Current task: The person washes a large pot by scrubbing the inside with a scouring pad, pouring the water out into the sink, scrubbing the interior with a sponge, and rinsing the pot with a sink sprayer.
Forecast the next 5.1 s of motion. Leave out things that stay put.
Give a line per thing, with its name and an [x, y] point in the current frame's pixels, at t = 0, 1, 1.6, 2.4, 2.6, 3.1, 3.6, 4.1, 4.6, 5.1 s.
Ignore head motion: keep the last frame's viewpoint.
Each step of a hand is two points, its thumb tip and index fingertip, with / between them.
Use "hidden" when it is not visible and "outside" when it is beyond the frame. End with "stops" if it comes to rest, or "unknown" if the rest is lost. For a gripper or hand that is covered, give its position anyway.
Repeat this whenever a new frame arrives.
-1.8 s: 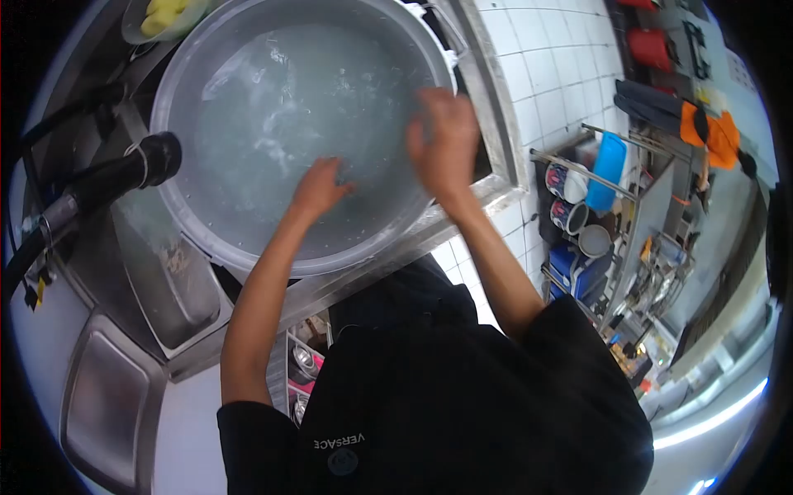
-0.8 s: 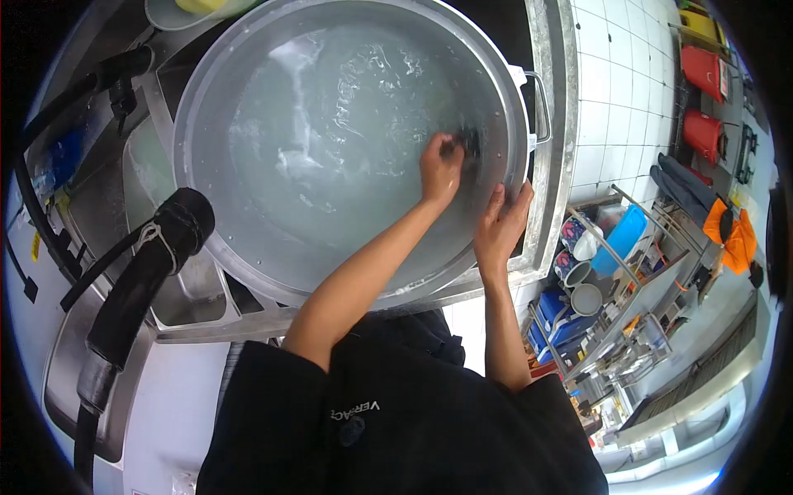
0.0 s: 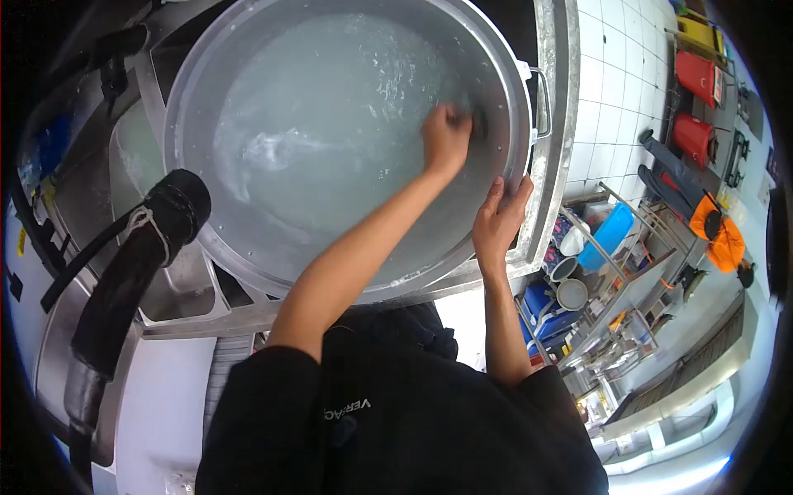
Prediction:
steel scouring pad: [475, 123] [443, 35] [368, 15] [435, 73] [437, 144] [389, 160] [345, 176] [306, 192] [463, 148] [489, 125]
left hand: [462, 117]/[456, 114] [434, 41]/[429, 37] [363, 30]/[366, 29] [429, 71]/[421, 63] [435, 143]/[435, 131] [363, 102]/[362, 92] [324, 153]/[329, 128] [342, 204]/[320, 180] [470, 151]/[460, 145] [490, 139]/[476, 114]

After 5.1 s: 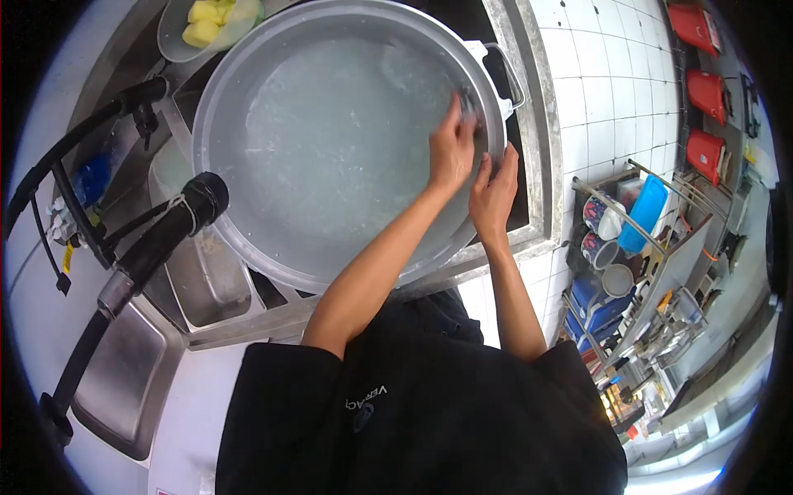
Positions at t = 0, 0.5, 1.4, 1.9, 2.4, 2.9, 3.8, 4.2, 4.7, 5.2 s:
large aluminum pot: [351, 146] [353, 142] [345, 149] [345, 149] [345, 149] [345, 149] [336, 156] [348, 147] stops
steel scouring pad: [466, 106] [384, 130] [386, 117] [348, 131] [357, 124] [353, 141] [401, 52] [358, 34] [324, 42] [342, 40]
left hand: [468, 118]/[454, 99] [395, 139]/[388, 126] [325, 157]/[307, 140] [324, 162]/[310, 152] [338, 139]/[336, 125] [340, 155]/[333, 143] [208, 112]/[195, 104] [207, 102]/[202, 100] stops
right hand: [490, 160]/[505, 145] [491, 158]/[507, 144] [362, 137]/[371, 111] [349, 130]/[349, 128] [349, 114]/[352, 121] [362, 124]/[369, 126] [391, 53]/[406, 55] [360, 35]/[370, 39] [328, 40]/[333, 39] [350, 35]/[353, 37]

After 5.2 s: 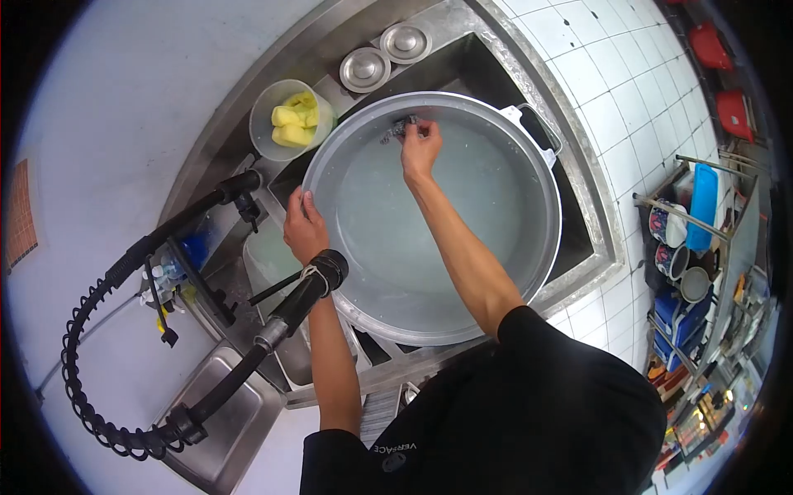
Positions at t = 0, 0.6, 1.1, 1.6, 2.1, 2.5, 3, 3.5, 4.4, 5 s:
large aluminum pot: [432, 218] [431, 218] [433, 218] [433, 217] [433, 217] [433, 217] [432, 216] [433, 226] [419, 232] [416, 236]
steel scouring pad: [404, 127] [407, 125] [361, 148] [362, 145] [376, 139] [364, 145] [414, 158] [469, 164] [484, 232] [397, 254]
right hand: [410, 122]/[412, 123] [405, 126]/[416, 122] [350, 156]/[354, 149] [365, 148]/[367, 147] [377, 140]/[383, 137] [365, 144]/[372, 140] [417, 164]/[415, 156] [477, 163]/[468, 154] [482, 234]/[481, 228] [404, 259]/[399, 254]

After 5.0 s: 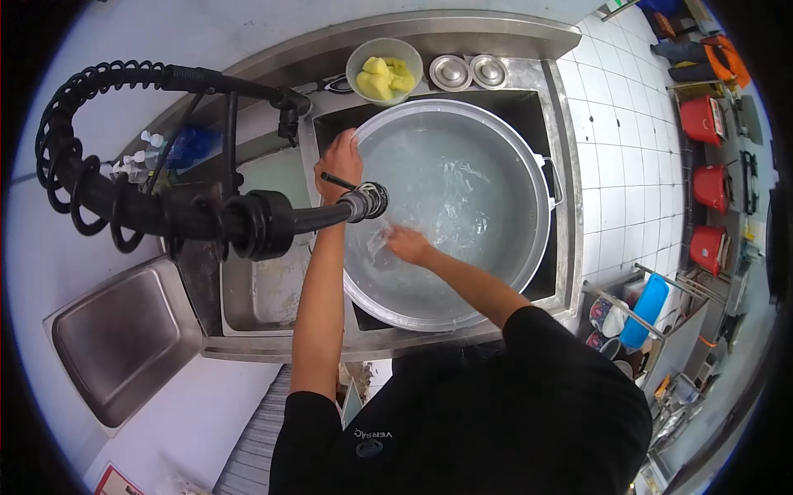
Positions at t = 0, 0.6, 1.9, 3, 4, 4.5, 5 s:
steel scouring pad: [387, 236] [373, 263] [355, 242] hidden [373, 282] [439, 301] [501, 276]
right hand: [392, 243]/[387, 238] [372, 256]/[375, 252] [360, 237]/[351, 233] [334, 228]/[332, 225] [382, 281]/[377, 279] [435, 293]/[434, 294] [500, 270]/[499, 266]

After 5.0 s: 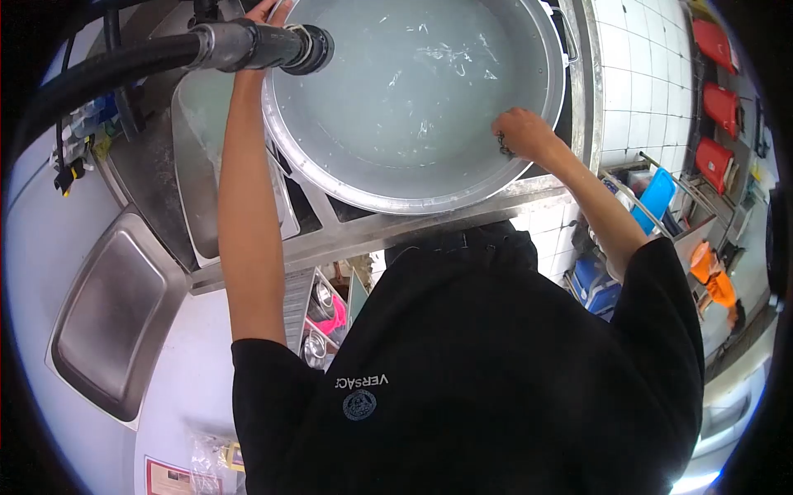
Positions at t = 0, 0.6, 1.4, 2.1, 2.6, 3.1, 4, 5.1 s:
steel scouring pad: [506, 144] [425, 178] [443, 169] [417, 101] [411, 66] [446, 3] outside outside
left hand: [289, 2]/outside [289, 2]/outside [293, 4]/outside [305, 8]/outside outside outside [267, 131]/[256, 127] [272, 141]/[279, 156]
right hand: [504, 135]/[502, 131] [425, 171]/[420, 167] [431, 164]/[432, 163] [416, 106]/[420, 105] [419, 64]/[423, 54] [429, 87]/[430, 81] outside [570, 30]/[574, 40]

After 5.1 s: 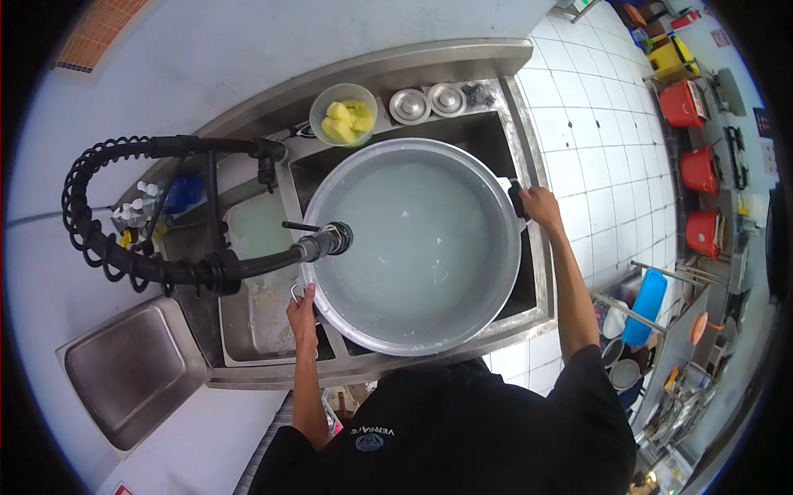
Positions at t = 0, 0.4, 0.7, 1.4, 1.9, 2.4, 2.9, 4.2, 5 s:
large aluminum pot: [413, 247] [414, 248] [429, 255] [476, 295] [502, 316] [523, 332] [525, 329] [502, 332] [469, 318]
left hand: [307, 286]/[310, 297] [309, 288]/[308, 304] [311, 284]/[323, 293] [356, 276]/[364, 287] [384, 266]/[394, 270] [413, 261]/[424, 261] [423, 260]/[436, 259] [428, 261]/[446, 259] [439, 265]/[469, 272]
right hand: [522, 192]/[528, 197] [534, 177]/[534, 198] [570, 168]/[569, 191] [655, 234]/[644, 251] [689, 297]/[674, 305] [699, 341]/[686, 342] [710, 345]/[694, 342] [697, 409]/[708, 339] outside/[368, 237]

